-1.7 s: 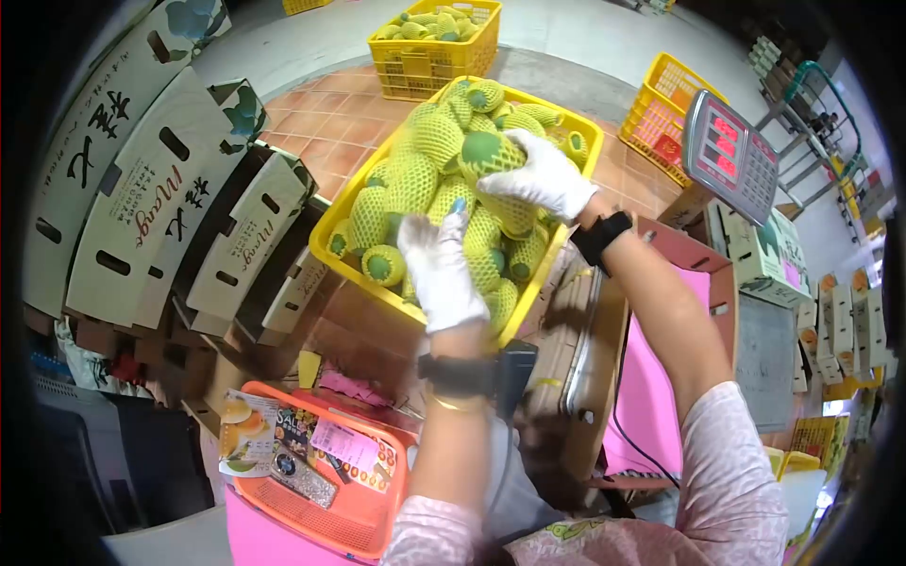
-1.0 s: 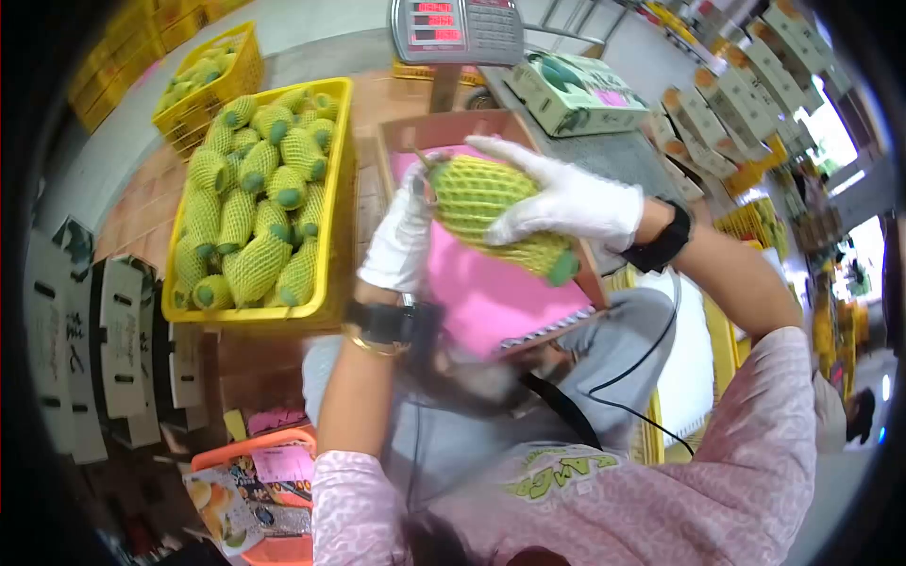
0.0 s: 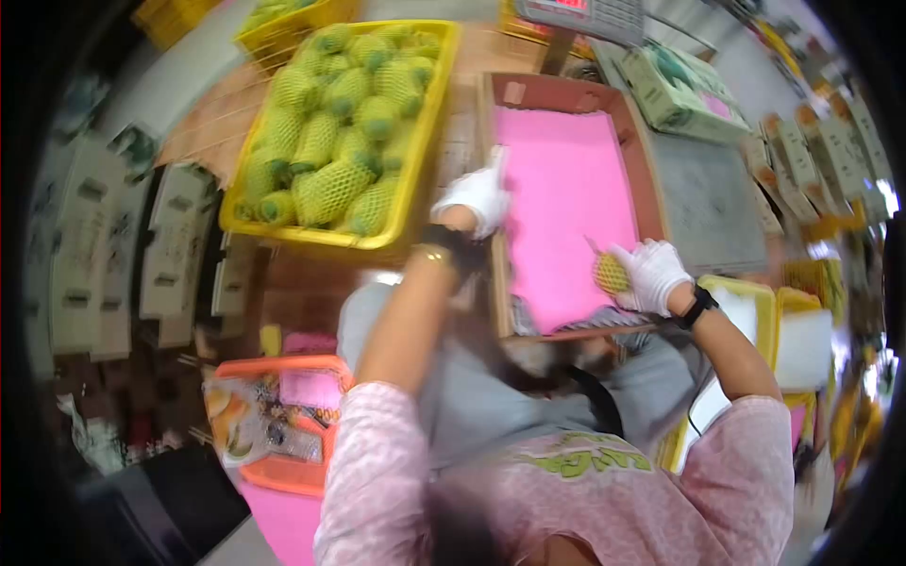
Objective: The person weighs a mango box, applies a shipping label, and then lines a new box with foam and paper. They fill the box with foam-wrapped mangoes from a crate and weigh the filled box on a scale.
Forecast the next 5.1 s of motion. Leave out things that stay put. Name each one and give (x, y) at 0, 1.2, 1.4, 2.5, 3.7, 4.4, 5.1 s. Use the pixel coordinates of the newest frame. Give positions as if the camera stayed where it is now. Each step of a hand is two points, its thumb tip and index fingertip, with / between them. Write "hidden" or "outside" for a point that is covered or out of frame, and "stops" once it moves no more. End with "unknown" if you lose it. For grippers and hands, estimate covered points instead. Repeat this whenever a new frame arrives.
green mango in yellow foam net: (623, 276) (688, 296) (688, 296) (654, 286) (654, 284) (655, 286) (645, 292)
green mango in yellow foam net: (333, 191) (613, 189) (605, 196) (597, 299) (600, 302) (603, 306) (596, 300)
left hand: (506, 201)/(494, 153) (598, 188)/(582, 153) (604, 182)/(618, 172) (585, 311)/(616, 270) (581, 314)/(608, 273) (589, 319)/(613, 271) (526, 240)/(507, 166)
right hand: (620, 296)/(613, 248) (579, 267)/(665, 173) (602, 269)/(659, 180) (647, 297)/(644, 262) (641, 307)/(633, 259) (648, 321)/(639, 267) (648, 310)/(632, 252)

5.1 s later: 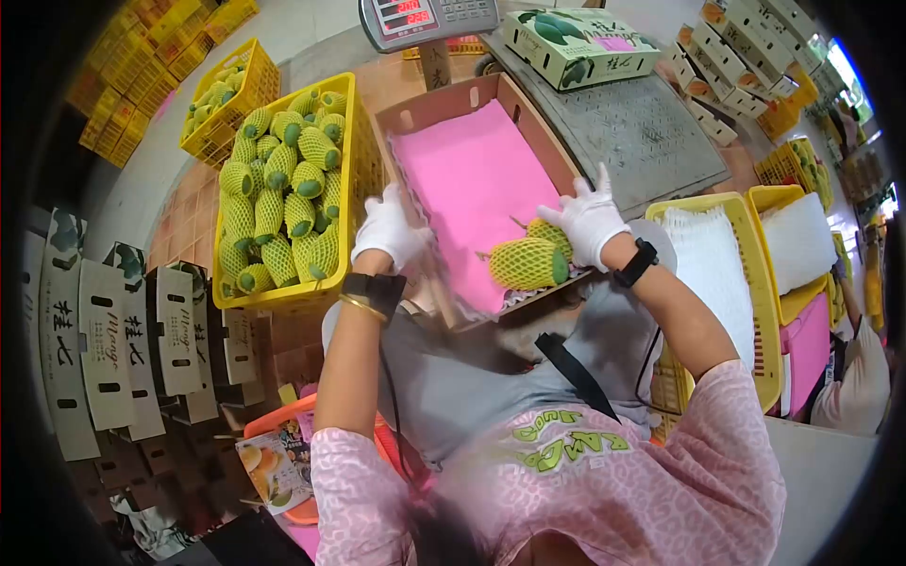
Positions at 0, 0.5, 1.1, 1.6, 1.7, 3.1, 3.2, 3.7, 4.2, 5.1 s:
green mango in yellow foam net: (307, 256) (307, 256) (307, 256) (307, 256) (307, 256) (307, 256) (307, 256) (305, 249) (341, 235) (472, 272)
left hand: (432, 235)/(398, 181) (425, 246)/(389, 199) (426, 244)/(390, 203) (427, 239)/(388, 193) (425, 235)/(386, 189) (467, 292)/(470, 287) (460, 307)/(464, 302) (342, 256)/(312, 242) (314, 233)/(333, 226) (420, 217)/(399, 175)
right hand: (581, 255)/(543, 208) (579, 269)/(540, 231) (516, 292)/(507, 253) (536, 239)/(538, 197) (583, 196)/(584, 173) (544, 278)/(544, 250) (539, 280)/(540, 247) (570, 272)/(578, 230) (497, 269)/(469, 208) (451, 285)/(464, 260)

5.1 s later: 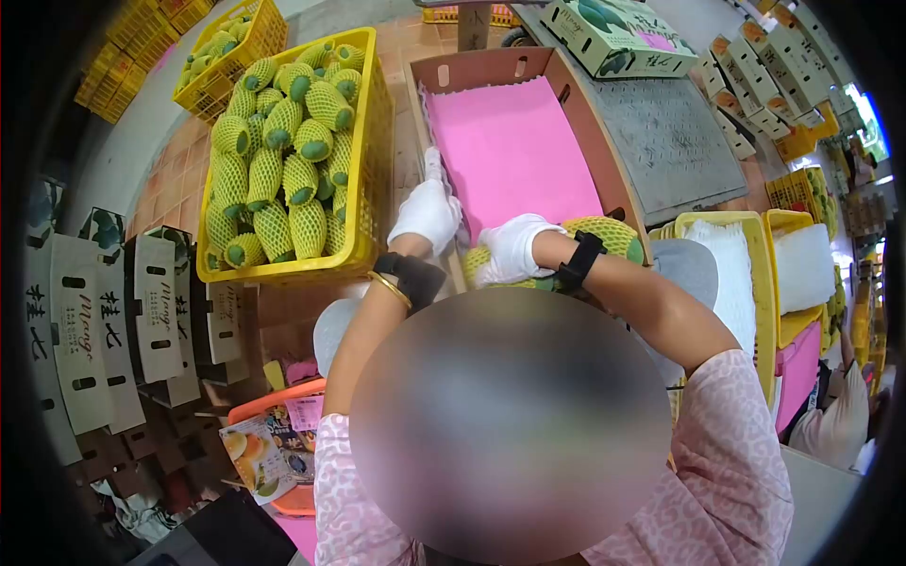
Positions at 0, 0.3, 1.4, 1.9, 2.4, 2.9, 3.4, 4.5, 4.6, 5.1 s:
green mango in yellow foam net: (229, 183) (229, 183) (229, 183) (224, 171) (339, 175) (564, 155) (578, 192) hidden hidden (586, 198)
left hand: (450, 198)/(428, 146) (447, 198)/(426, 150) (316, 208)/(281, 195) (246, 178)/(210, 186) (319, 151)/(346, 150) (445, 173)/(429, 131) (443, 183)/(431, 138) (244, 145)/(234, 152) (248, 144)/(237, 148) (207, 165)/(196, 192)
right hand: (481, 280)/(492, 251) (473, 272)/(493, 239) (666, 242)/(662, 227) (699, 246)/(694, 236) (589, 202)/(559, 98) (580, 183)/(554, 132) (583, 219)/(574, 173) (229, 136)/(229, 96) (219, 168)/(213, 122) (225, 138)/(229, 114)

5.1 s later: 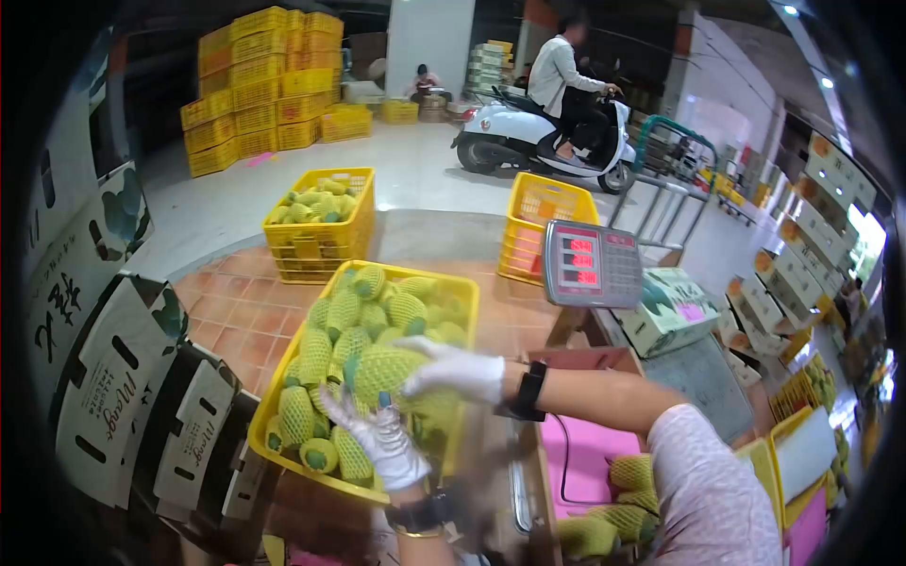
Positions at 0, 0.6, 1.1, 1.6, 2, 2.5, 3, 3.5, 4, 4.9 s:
green mango in yellow foam net: (395, 376) (596, 458) (705, 466) (609, 486) stops
green mango in yellow foam net: (408, 313) (408, 313) (408, 313) (408, 313) (408, 313) (408, 313) (403, 307) (474, 356) (629, 450) (577, 496)
left hand: (372, 399)/(323, 398) (559, 414)/(555, 412) (616, 424)/(620, 420) (539, 451)/(535, 415) (538, 451)/(535, 418) (489, 398)/(464, 376) (424, 377)/(407, 366) (398, 383)/(395, 372) (585, 423)/(558, 394) (545, 456)/(536, 416)
right hand: (407, 389)/(391, 350) (572, 419)/(572, 384) (694, 491)/(673, 426) (599, 499)/(581, 466) (595, 501)/(588, 466) (546, 401)/(553, 379) (392, 318)/(417, 297) (490, 360)/(470, 318) (628, 469)/(613, 419) (566, 512)/(551, 478)

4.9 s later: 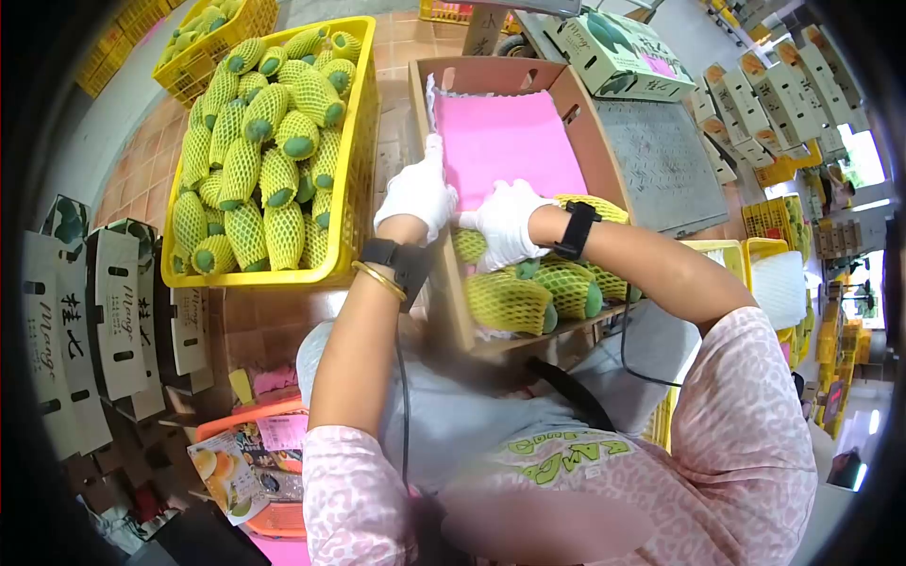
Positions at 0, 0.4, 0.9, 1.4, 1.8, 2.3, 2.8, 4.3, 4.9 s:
green mango in yellow foam net: (265, 110) (265, 110) (265, 110) (265, 110) (265, 110) (261, 107) (257, 110) (574, 173) (565, 176)
right hand: (482, 269)/(463, 221) (491, 265)/(468, 234) (506, 268)/(463, 225) (483, 281)/(461, 231) (395, 112)/(394, 89) (247, 128)/(278, 75) (293, 170)/(253, 63) (571, 180)/(566, 147) (547, 188)/(543, 159)

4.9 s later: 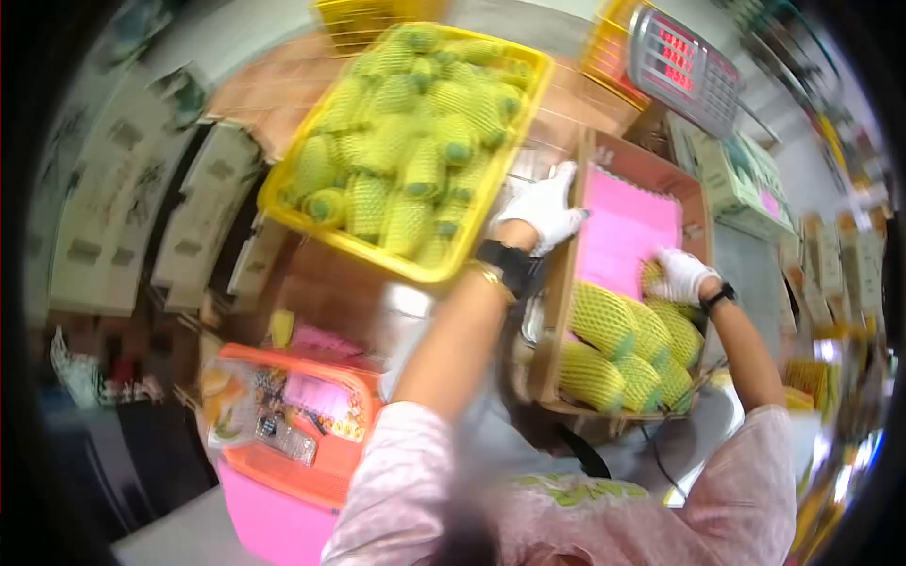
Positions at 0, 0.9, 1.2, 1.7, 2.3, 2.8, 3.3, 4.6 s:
green mango in yellow foam net: (324, 207) (324, 207) (331, 203) (322, 210) (313, 184) (584, 234) (621, 240) (630, 275)
left hand: (572, 212)/(558, 169) (335, 209)/(312, 183) (332, 208)/(314, 187) (313, 204)/(296, 219) (299, 169)/(299, 183) (515, 97)/(528, 135) (588, 157)/(600, 169) (313, 129)/(325, 131)
right hand: (649, 288)/(655, 261) (661, 283)/(669, 246) (655, 290)/(664, 256) (650, 291)/(662, 254) (658, 244)/(667, 210) (606, 257)/(567, 227) (628, 251)/(633, 173) (598, 209)/(602, 173)

